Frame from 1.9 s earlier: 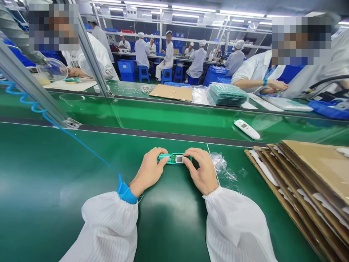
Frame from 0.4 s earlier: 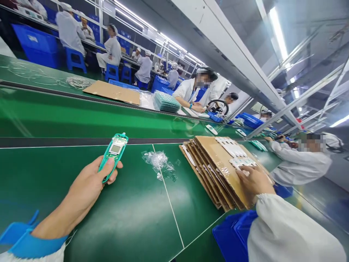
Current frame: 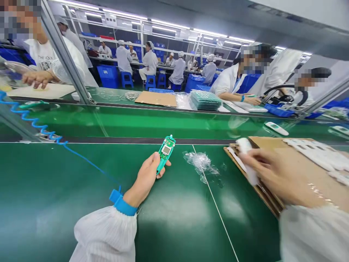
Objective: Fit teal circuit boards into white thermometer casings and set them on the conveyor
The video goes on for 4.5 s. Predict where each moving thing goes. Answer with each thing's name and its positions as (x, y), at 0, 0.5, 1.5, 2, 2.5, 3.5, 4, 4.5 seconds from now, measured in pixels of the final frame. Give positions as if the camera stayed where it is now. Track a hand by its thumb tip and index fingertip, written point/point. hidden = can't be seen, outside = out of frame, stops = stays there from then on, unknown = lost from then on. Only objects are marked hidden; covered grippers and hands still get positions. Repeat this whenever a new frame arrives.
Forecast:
white thermometer casing: (247, 160) (172, 155) (171, 159) (166, 161) (163, 147) (181, 131) stops
left hand: (163, 151)/(168, 161) (167, 160)/(167, 151) (169, 163)/(170, 164) (169, 157)/(167, 173) (155, 153)/(154, 152) (154, 161)/(157, 160) (151, 159)/(152, 158) (152, 159)/(151, 159)
right hand: (241, 157)/(245, 163) (170, 154)/(171, 148) (183, 148)/(174, 150) (177, 150)/(169, 153) (167, 147)/(163, 145) (162, 167)/(159, 159) (161, 168)/(163, 159) (161, 168)/(166, 157)

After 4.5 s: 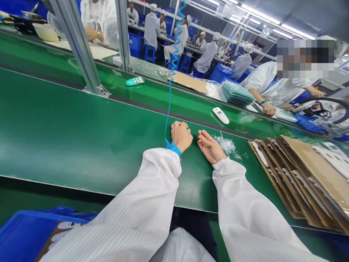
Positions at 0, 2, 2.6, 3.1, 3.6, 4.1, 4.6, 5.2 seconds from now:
teal circuit board housing: (135, 81) hidden (221, 126) (207, 119) (213, 111) (224, 113) (230, 113) (229, 113)
right hand: (201, 137)/(202, 131) (206, 131)/(200, 131) (207, 133)/(205, 135) (205, 135)/(203, 139) unknown

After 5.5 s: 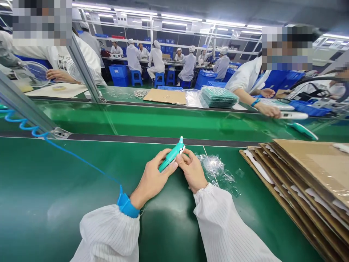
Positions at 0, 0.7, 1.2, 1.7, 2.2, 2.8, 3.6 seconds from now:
teal circuit board housing: (172, 156) (180, 158) (175, 156) hidden hidden hidden hidden
white thermometer casing: (178, 155) (182, 161) (176, 161) (176, 162) (173, 165) (173, 158) (192, 127)
left hand: (176, 162)/(175, 151) (175, 166)/(178, 156) (176, 168)/(174, 158) (177, 169)/(176, 168) (176, 156)/(178, 171) (169, 154)/(172, 156) (160, 156)/(160, 154)
right hand: (178, 154)/(179, 149) (192, 148)/(184, 149) (186, 151)/(180, 147) (184, 153)/(179, 157) (184, 151)/(176, 152) (168, 169)/(165, 157) (189, 136)/(188, 129)

